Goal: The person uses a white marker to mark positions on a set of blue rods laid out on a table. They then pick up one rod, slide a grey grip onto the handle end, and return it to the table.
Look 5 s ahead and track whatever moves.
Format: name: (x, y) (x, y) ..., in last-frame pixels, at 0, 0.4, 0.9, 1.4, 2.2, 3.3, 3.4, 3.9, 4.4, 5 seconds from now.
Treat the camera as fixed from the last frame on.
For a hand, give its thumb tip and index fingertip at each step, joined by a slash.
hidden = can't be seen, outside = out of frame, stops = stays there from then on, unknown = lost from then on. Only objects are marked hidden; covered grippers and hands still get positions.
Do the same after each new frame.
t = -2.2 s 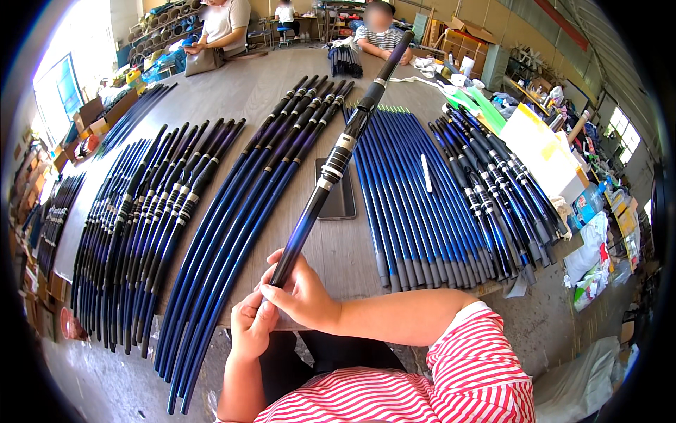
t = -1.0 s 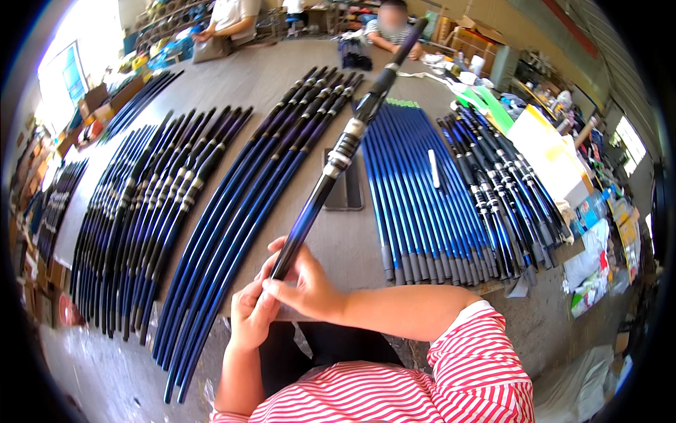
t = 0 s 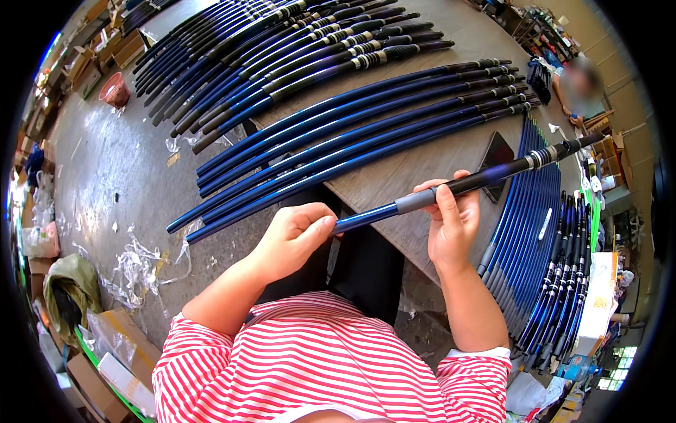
blue telescopic fishing rod with black handle: (496, 173) (497, 176) (496, 178) (496, 176) (476, 148) (302, 189) (279, 179) (262, 162) (174, 229) (526, 127)
left hand: (335, 218)/(338, 232) (337, 233)/(327, 218) (338, 232)/(329, 219) (341, 223)/(349, 217) (358, 232)/(354, 254) (75, 196)/(92, 192) (61, 203)/(82, 171) (119, 187)/(140, 168) (73, 196)/(99, 139) (368, 212)/(401, 254)
right hand: (444, 187)/(453, 172) (444, 188)/(455, 171) (439, 190)/(453, 172) (433, 193)/(449, 176) (386, 244)/(375, 199) (480, 175)/(439, 171) (466, 180)/(421, 187) (514, 235)/(485, 178) (346, 264)/(329, 279) (438, 236)/(433, 204)

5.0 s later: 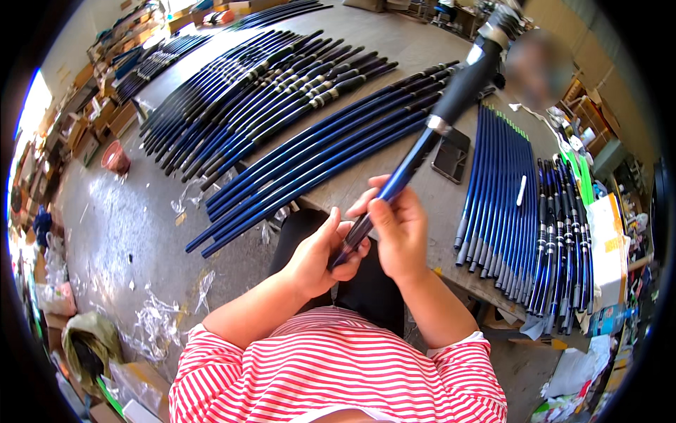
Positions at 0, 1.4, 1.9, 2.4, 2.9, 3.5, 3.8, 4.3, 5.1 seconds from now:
blue telescopic fishing rod with black handle: (449, 106) (177, 71) (187, 77) (198, 63) hidden hidden hidden hidden hidden
blue telescopic fishing rod with grey grip: (325, 121) (325, 121) (325, 121) (325, 121) (325, 121) (351, 121) (378, 128) (441, 215) (482, 262)
left hand: (331, 206)/(368, 236) (138, 114)/(136, 117) (139, 119)/(146, 109) (148, 98)/(154, 89) (230, 190)/(234, 179) (238, 212)/(251, 204) (237, 255)/(250, 245) (250, 299)/(248, 288) (284, 314)/(272, 315)
right hand: (377, 202)/(373, 184) (369, 216)/(373, 204) (366, 211)/(370, 202) (361, 216)/(365, 205) (354, 217)/(358, 208) (354, 214)/(357, 208) (381, 198)/(383, 187) (552, 151)/(544, 150) (618, 204)/(605, 213)

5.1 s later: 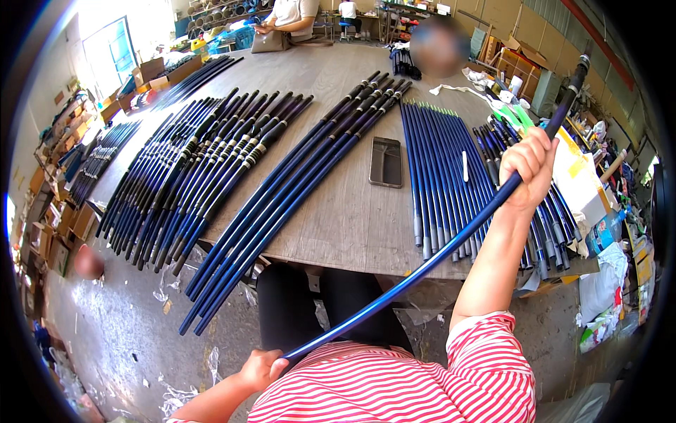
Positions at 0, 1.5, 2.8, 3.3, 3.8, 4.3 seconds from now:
blue telescopic fishing rod with grey grip: (449, 249) (337, 237) (199, 306) (161, 276) (166, 289) (169, 288)
left hand: (288, 361)/(279, 366) (210, 327)/(217, 351) (115, 321)/(123, 298) (291, 297)/(280, 278) (223, 290)/(219, 276) (228, 290)/(220, 278)
right hand: (558, 135)/(547, 150) (390, 189)/(364, 181) (323, 285)/(318, 284) (308, 282)/(304, 296) (330, 282)/(325, 277) (329, 280)/(325, 281)

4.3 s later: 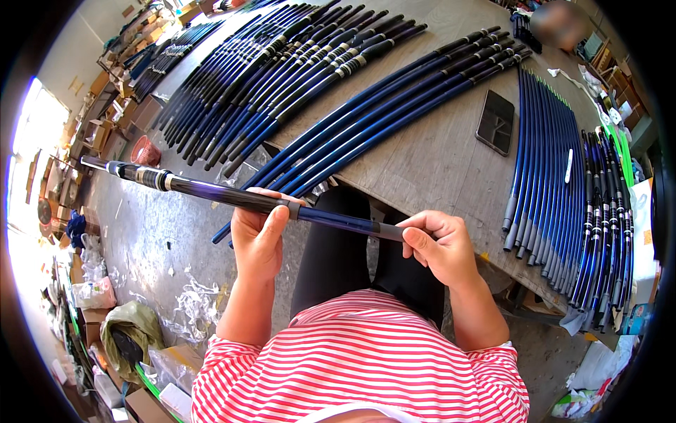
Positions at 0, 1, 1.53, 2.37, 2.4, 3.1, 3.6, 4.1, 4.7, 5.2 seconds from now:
blue telescopic fishing rod with grey grip: (211, 192) (232, 223) (231, 229) (229, 230) (229, 230) (233, 230) (231, 238) (232, 230) (227, 242) (225, 240)
left hand: (281, 209)/(275, 193) (293, 234)/(287, 218) (293, 239)/(286, 223) (286, 238)/(278, 222) (286, 239)/(278, 222) (287, 239)/(279, 222) (303, 245)/(289, 227) (286, 237)/(278, 221) (279, 236)/(270, 218) (276, 232)/(268, 217)
right hand: (405, 233)/(398, 231) (391, 239)/(388, 238) (376, 243)/(392, 245) (382, 240)/(386, 234) (382, 241)/(387, 234) (384, 240)/(390, 236) (372, 238)/(389, 233) (410, 206)/(391, 215) (428, 197)/(403, 193) (424, 196)/(401, 190)

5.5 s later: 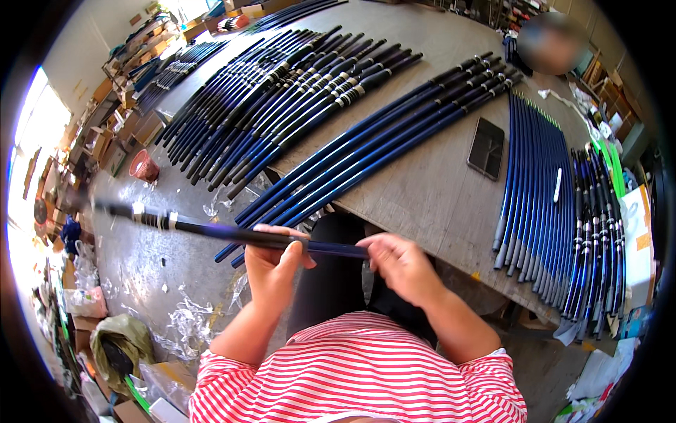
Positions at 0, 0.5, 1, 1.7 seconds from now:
blue telescopic fishing rod with grey grip: (220, 232) (351, 132) (311, 134) (316, 126)
blue telescopic fishing rod with black handle: (357, 128) (357, 128) (357, 128) (337, 107)
left hand: (297, 242)/(290, 231) (349, 160)/(331, 167) (298, 158)/(288, 146) (264, 198)/(253, 207)
right hand: (371, 247)/(360, 248) (318, 255)/(313, 248) (401, 224)/(405, 221) (400, 225)/(404, 223)

